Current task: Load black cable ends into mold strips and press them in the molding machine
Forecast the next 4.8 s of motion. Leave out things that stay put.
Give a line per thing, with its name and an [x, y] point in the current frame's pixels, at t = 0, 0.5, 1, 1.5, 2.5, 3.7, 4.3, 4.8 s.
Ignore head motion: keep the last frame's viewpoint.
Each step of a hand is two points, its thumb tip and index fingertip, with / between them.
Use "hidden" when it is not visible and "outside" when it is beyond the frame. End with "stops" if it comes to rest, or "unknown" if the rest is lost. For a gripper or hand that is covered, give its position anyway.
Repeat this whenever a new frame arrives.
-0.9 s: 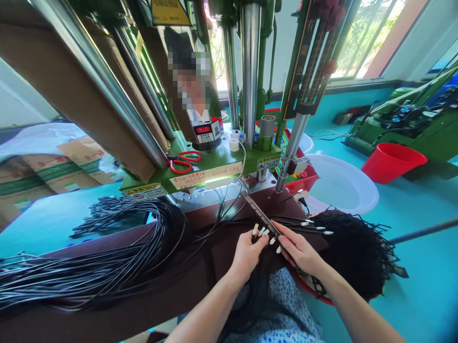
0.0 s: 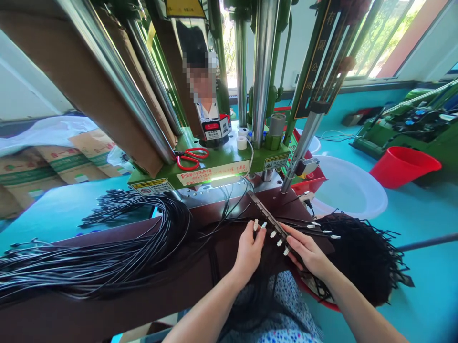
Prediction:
long metal mold strip: [270, 219] [269, 222] [269, 221] [264, 222] [265, 223] [264, 229] [262, 229] [271, 247]
left hand: [264, 227]/[261, 234] [266, 230]/[262, 236] [249, 221]/[251, 227] [261, 225]/[256, 239] [250, 219]/[248, 235] [252, 224]/[244, 240] [251, 224]/[243, 240] [257, 249]/[248, 262]
right hand: [287, 236]/[277, 222] [286, 238]/[275, 224] [287, 237]/[276, 225] [286, 241]/[274, 228] [286, 241]/[274, 228] [285, 245]/[271, 232] [284, 247]/[270, 234] [294, 262]/[278, 244]

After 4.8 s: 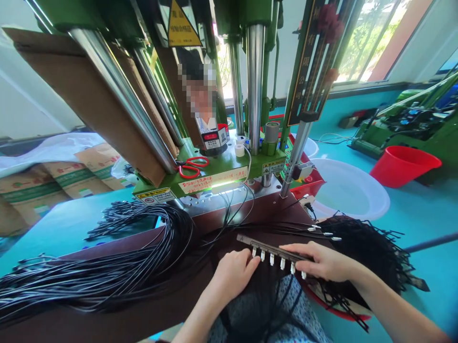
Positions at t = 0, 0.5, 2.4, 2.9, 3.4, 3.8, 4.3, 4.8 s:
long metal mold strip: [270, 250] [248, 241] [248, 241] [248, 241] [248, 241] [248, 241] [248, 241] [244, 241]
long metal mold strip: hidden hidden hidden hidden hidden [228, 186] [247, 199] [231, 205]
bunch of black cables with metal plugs: [266, 291] [253, 277] hidden hidden hidden hidden [263, 272] [259, 277]
bunch of black cables with molded ends: [229, 215] [229, 215] [229, 200] [227, 197] [238, 199] [229, 247] [70, 224] [138, 207]
left hand: [259, 254]/[250, 268] [224, 227]/[224, 236] [229, 186]/[232, 187] [229, 182]/[229, 183] [237, 181]/[248, 183] [246, 229]/[246, 240] [67, 211]/[74, 209] [146, 205]/[142, 220]
right hand: [295, 265]/[279, 248] [272, 242]/[273, 242] unknown

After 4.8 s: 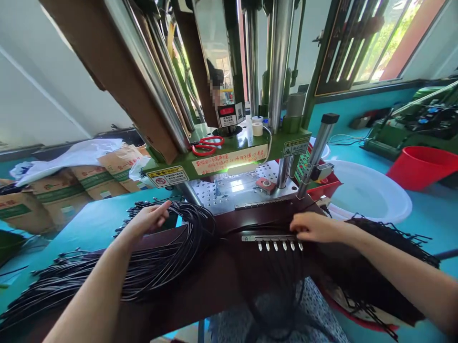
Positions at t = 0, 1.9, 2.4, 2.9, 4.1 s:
bunch of black cables with metal plugs: [281, 276] [256, 200] [255, 201] [256, 200] [253, 203]
left hand: [173, 205]/[170, 218] [244, 180]/[246, 182] [230, 185]/[229, 181] unknown

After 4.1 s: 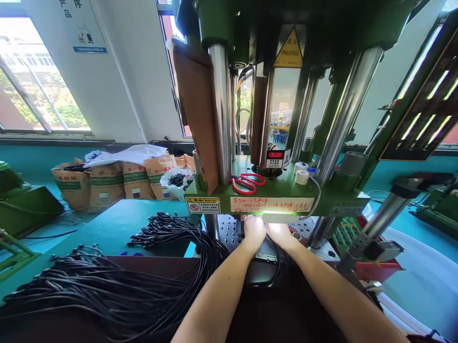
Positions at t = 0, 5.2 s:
bunch of black cables with metal plugs: [275, 257] [320, 290]
left hand: [263, 222]/[266, 222] outside
right hand: [266, 218]/[261, 220] outside

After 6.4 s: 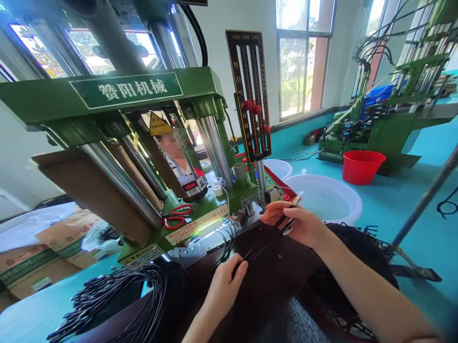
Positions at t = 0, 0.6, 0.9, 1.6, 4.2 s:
bunch of black cables with metal plugs: [262, 242] [260, 229] [262, 235] [272, 229] hidden
left hand: [245, 260]/[241, 274] [243, 250]/[242, 261] [248, 251]/[248, 262] [250, 258]/[255, 253] [155, 333]/[168, 294]
right hand: [284, 209]/[270, 206] [278, 204]/[269, 208] [277, 204]/[272, 212] [287, 204]/[284, 210] unknown

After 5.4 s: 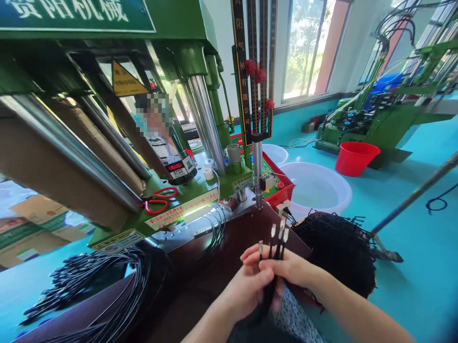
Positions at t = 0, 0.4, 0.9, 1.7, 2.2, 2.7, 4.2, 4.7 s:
long metal mold strip: [211, 230] [211, 230] [211, 230] [211, 230] [211, 230] [211, 230] [254, 226] [250, 229]
bunch of black cables with metal plugs: [273, 267] [273, 271] [269, 265] [283, 262] [274, 271] [259, 281] [245, 281] [252, 286]
left hand: [275, 279]/[279, 280] [277, 260]/[284, 269] [273, 250]/[279, 254] [231, 210]/[237, 220] [274, 248]/[283, 257] [256, 246]/[262, 257] [247, 237]/[248, 246] [258, 245]/[256, 252]
right hand: [263, 261]/[251, 260] [263, 219]/[251, 225] [257, 225]/[252, 227] [274, 227]/[277, 235] [265, 236]/[262, 234] [243, 243]/[233, 236] [266, 238]/[260, 229] [265, 241]/[257, 232]

